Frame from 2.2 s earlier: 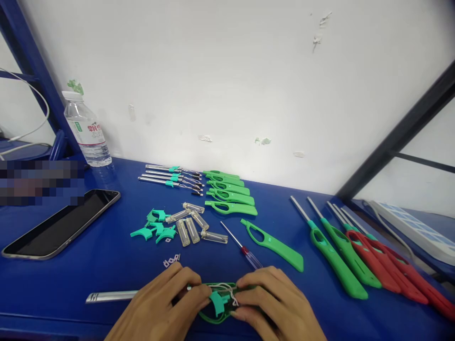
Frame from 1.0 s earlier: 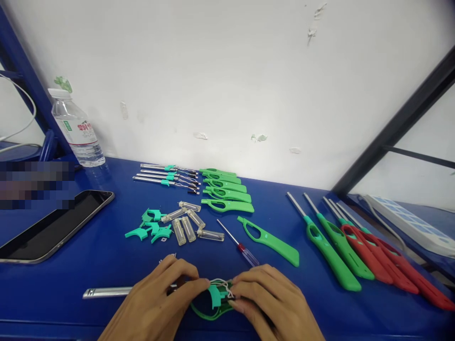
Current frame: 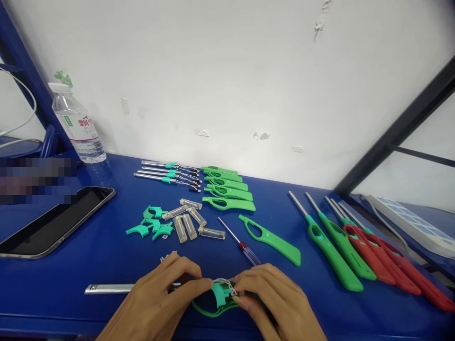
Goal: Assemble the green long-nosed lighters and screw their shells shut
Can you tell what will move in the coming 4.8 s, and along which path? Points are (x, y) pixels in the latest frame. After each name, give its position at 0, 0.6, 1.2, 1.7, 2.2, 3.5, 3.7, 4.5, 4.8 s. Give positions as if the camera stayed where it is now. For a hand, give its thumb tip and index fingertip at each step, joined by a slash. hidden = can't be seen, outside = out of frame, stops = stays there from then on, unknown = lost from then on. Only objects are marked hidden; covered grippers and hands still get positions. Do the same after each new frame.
left hand: (182, 282)/(211, 281) (175, 281)/(212, 279) (180, 279)/(213, 284) (177, 281)/(212, 282) (203, 308)/(215, 291) (204, 305)/(214, 286) (207, 303)/(216, 286) (201, 312)/(214, 293) (205, 308)/(214, 288)
right hand: (237, 294)/(231, 295) (221, 303)/(225, 304) (236, 300)/(234, 302) (235, 303)/(232, 303) (238, 297)/(228, 304) (233, 299)/(232, 304) (230, 300)/(235, 304) (230, 294)/(235, 303) (230, 299)/(236, 306)

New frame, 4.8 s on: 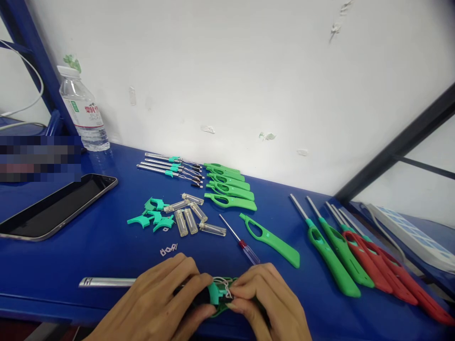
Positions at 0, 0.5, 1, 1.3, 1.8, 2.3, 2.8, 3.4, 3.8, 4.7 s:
left hand: (204, 302)/(213, 283) (204, 300)/(211, 284) (202, 306)/(214, 285) (204, 299)/(214, 284) (206, 298)/(216, 280) (205, 302)/(217, 283) (202, 300)/(214, 282) (201, 291)/(218, 286) (204, 297)/(216, 289) (202, 293)/(217, 292)
right hand: (229, 295)/(234, 303) (229, 296)/(234, 303) (229, 296)/(234, 305) (229, 293)/(228, 297) (235, 297)/(224, 293) (234, 297)/(223, 293) (235, 297)/(223, 292) (236, 298)/(224, 297) (234, 299)/(223, 294) (237, 298)/(219, 293)

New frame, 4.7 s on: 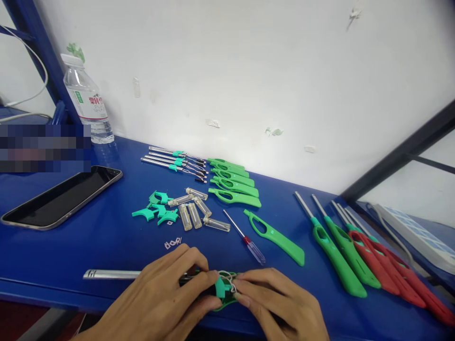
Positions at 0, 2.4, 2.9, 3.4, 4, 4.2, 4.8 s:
clear gas canister: (218, 224) (218, 224) (218, 224) (218, 224) (220, 230) (220, 232) (230, 223)
small metal valve lever: (167, 245) (167, 245) (167, 245) (167, 245) (181, 228) (186, 223) (200, 206)
left hand: (206, 286)/(221, 286) (207, 293)/(219, 295) unknown

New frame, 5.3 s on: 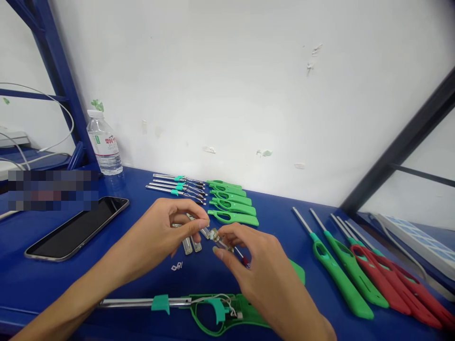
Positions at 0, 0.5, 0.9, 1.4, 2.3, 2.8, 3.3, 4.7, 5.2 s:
clear gas canister: (226, 242) (226, 241) (225, 241) (226, 241) (225, 237) (278, 253) (250, 287) (255, 296) (248, 294)
small metal valve lever: (208, 227) (210, 232) (210, 233) (210, 232) (212, 235) (267, 236) (243, 286) (249, 302) (241, 298)
left hand: (221, 220)/(207, 227) (222, 227)/(209, 234) (222, 228)/(209, 235) (220, 229)/(211, 230) (214, 238)/(198, 244) (203, 268)/(212, 273) (188, 294)/(213, 301) (203, 302)/(216, 269) (208, 288)/(226, 277)
right hand: (218, 250)/(211, 246) (219, 246)/(211, 242) (218, 246)/(211, 243) (218, 244)/(210, 240) (236, 247)/(210, 238) (261, 258)/(257, 265) (247, 294)/(246, 303) (235, 285)/(240, 312) unknown

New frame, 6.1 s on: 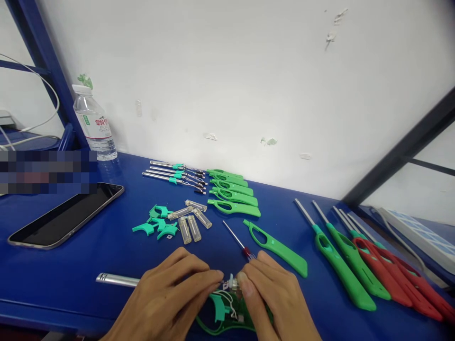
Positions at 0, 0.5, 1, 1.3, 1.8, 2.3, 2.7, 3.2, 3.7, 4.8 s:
clear gas canister: (237, 283) (233, 285) (233, 288) (233, 289) (235, 287) (233, 288) (232, 290) (251, 285) (257, 293) (258, 302)
small metal valve lever: (228, 283) (227, 284) (227, 286) (226, 287) (228, 285) (227, 287) (227, 288) (234, 281) (242, 291) (242, 298)
left hand: (208, 279)/(223, 277) (211, 285)/(224, 284) (211, 286)/(225, 287) (207, 290)/(221, 290) (207, 281)/(219, 289) (206, 282)/(220, 295) (207, 285)/(222, 299) (212, 290)/(225, 269) (215, 296)/(226, 288) (213, 296)/(222, 295)
right hand: (246, 275)/(246, 307) (239, 280)/(235, 302) (236, 284)/(230, 301) (234, 285)/(227, 299) (239, 282)/(230, 293) (238, 281)/(228, 290) (240, 284)/(231, 299) (239, 285)/(236, 272) (250, 289)/(244, 286) (247, 301)/(243, 302)

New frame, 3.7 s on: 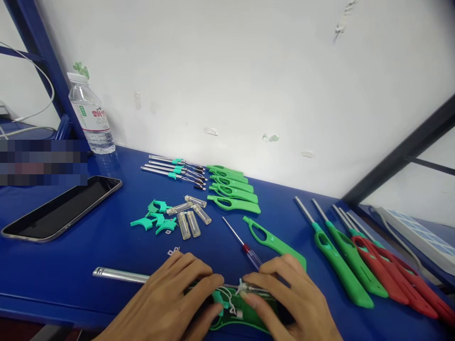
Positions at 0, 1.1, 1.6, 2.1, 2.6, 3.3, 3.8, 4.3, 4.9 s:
left hand: (214, 292)/(225, 285) (212, 293)/(221, 291) (187, 282)/(221, 285) (201, 281)/(223, 281) unknown
right hand: (249, 285)/(243, 283) (245, 297)/(242, 298) (248, 294)/(244, 291) (247, 294)/(244, 288) (252, 289)/(248, 286) (248, 296)/(245, 293) (245, 294)/(241, 292) (247, 296)/(243, 292) (253, 291)/(243, 288)

